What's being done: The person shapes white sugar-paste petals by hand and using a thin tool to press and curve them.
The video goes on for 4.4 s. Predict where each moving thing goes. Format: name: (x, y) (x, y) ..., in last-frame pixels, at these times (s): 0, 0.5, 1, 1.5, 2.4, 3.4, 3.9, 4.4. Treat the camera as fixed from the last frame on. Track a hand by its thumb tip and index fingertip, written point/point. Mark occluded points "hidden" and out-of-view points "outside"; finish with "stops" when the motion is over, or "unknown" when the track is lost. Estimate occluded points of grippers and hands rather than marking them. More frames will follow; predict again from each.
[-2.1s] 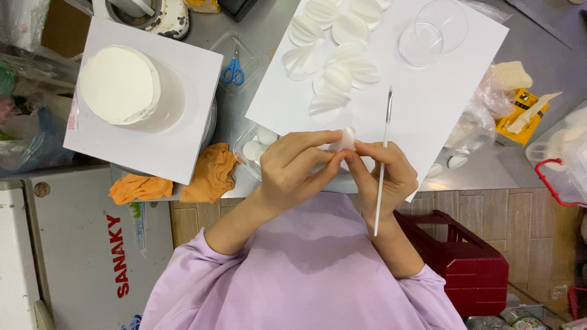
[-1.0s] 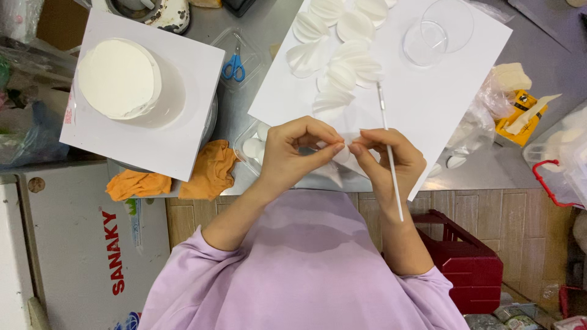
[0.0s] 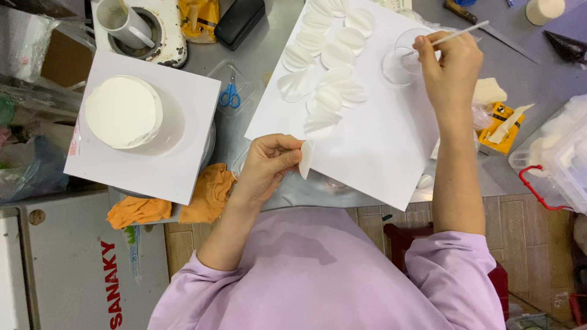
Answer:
thin white-handled brush: (445, 39) (394, 199) (389, 219) (376, 178) (386, 161) (367, 162) stops
white layered petal cluster: (305, 159) (314, 174) (312, 172) (343, 193) (343, 158) (323, 152) (324, 151) (330, 148)
white folded petal: (294, 85) (294, 85) (294, 85) (294, 85) (295, 85) (318, 152) (319, 153) hidden
left hand: (297, 153)/(300, 146) (305, 166)/(311, 158) (305, 166)/(309, 157) (338, 184)/(346, 177) (301, 93)/(294, 93) (313, 146)/(311, 153) (315, 148)/(315, 152) (327, 157)/(323, 158)
right hand: (421, 40)/(424, 48) (371, 190)/(363, 183) (367, 207)/(360, 200) (345, 188)/(347, 178) (356, 157)/(364, 149) (332, 155)/(338, 147) stops

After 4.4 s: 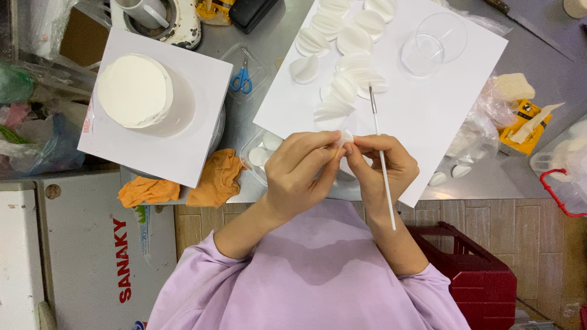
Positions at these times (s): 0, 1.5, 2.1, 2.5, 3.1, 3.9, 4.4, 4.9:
thin white-handled brush: (382, 157) (375, 149) (380, 158) (366, 158) (376, 166) (366, 169) (381, 172) (379, 164)
white layered petal cluster: (344, 140) (343, 152) (344, 153) (332, 159) (337, 164) (337, 173) (351, 182) (345, 180)
left hand: (341, 149)/(336, 150) (347, 170)/(344, 133) (346, 166)/(346, 135) (338, 152)/(331, 144) (345, 182)/(339, 151) (344, 184)/(332, 168) (354, 187)/(351, 172) (340, 175)/(341, 171)
right hand: (349, 145)/(356, 140) (350, 148)/(353, 140) (358, 155)/(358, 144) (348, 163)/(341, 146) (350, 161)/(350, 151) (347, 177)/(343, 166) (356, 176)/(362, 173) (377, 176)/(360, 163)

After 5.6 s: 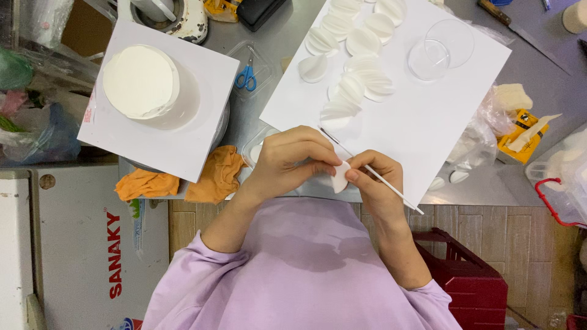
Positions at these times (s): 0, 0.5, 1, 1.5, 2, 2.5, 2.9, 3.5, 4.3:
thin white-handled brush: (371, 171) (379, 168) (379, 170) (381, 168) (421, 178) (503, 114) (379, 248) (418, 192) (387, 166)
white layered petal cluster: (339, 176) (349, 173) (346, 172) (348, 173) (381, 163) (459, 98) (460, 89) stops
white folded petal: (338, 115) (338, 115) (338, 115) (338, 115) (338, 115) (338, 115) (338, 115) (338, 115) (340, 147)
left hand: (335, 171)/(336, 157) (350, 195)/(355, 156) (346, 197)/(352, 159) (342, 205)/(349, 160) (354, 199)/(361, 155) (329, 183)/(333, 162) (330, 273)/(352, 252) (309, 123)/(304, 115) (328, 151)/(321, 144)
right hand: (350, 170)/(349, 169) (353, 179)/(357, 165) (349, 184)/(362, 170) (367, 180)/(369, 169) (386, 173)/(401, 167) (484, 100)/(487, 101) (368, 254)/(330, 209) (418, 198)/(382, 158) (357, 154)/(366, 137)

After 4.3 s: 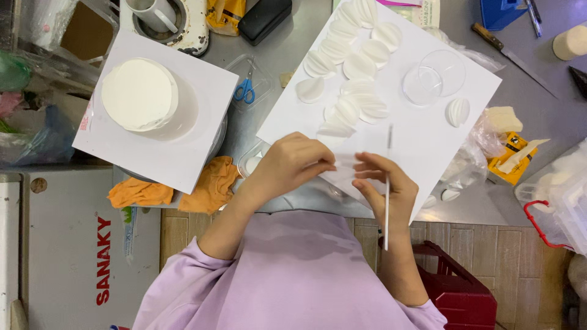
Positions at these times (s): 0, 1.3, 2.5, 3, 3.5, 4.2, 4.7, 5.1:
thin white-handled brush: (388, 188) (408, 193) (398, 193) (396, 190) (387, 184) (415, 190) (407, 195) (411, 189)
white folded petal: (343, 166) (360, 172) (349, 175) (354, 177) (368, 188) (324, 111) (328, 104) (341, 148)
white folded petal: (310, 89) (314, 91) (336, 169) hidden hidden hidden hidden hidden
left hand: (332, 171)/(325, 163) (313, 106)/(305, 91) (334, 163)/(347, 152) (339, 170)/(357, 155) (346, 203)/(355, 189) (294, 133)/(293, 126) (321, 101)/(315, 100) (329, 136)/(325, 133)
right hand: (358, 174)/(368, 159) (374, 174)/(385, 176) (364, 177)/(369, 170) (369, 174)/(365, 164) (397, 177)/(373, 173) (388, 168)/(392, 166) (380, 175)/(385, 173) (382, 171)/(387, 160)

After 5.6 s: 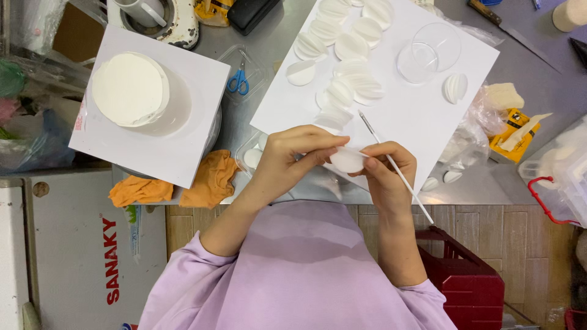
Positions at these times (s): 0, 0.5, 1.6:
thin white-handled brush: (396, 168) (356, 160) (388, 194)
white folded petal: (348, 160) (351, 183) (347, 178)
left hand: (334, 152)/(346, 139) (327, 168)/(334, 163) (338, 202)/(338, 170)
right hand: (369, 158)/(367, 153) (379, 170)/(370, 177) (337, 207)/(358, 188)

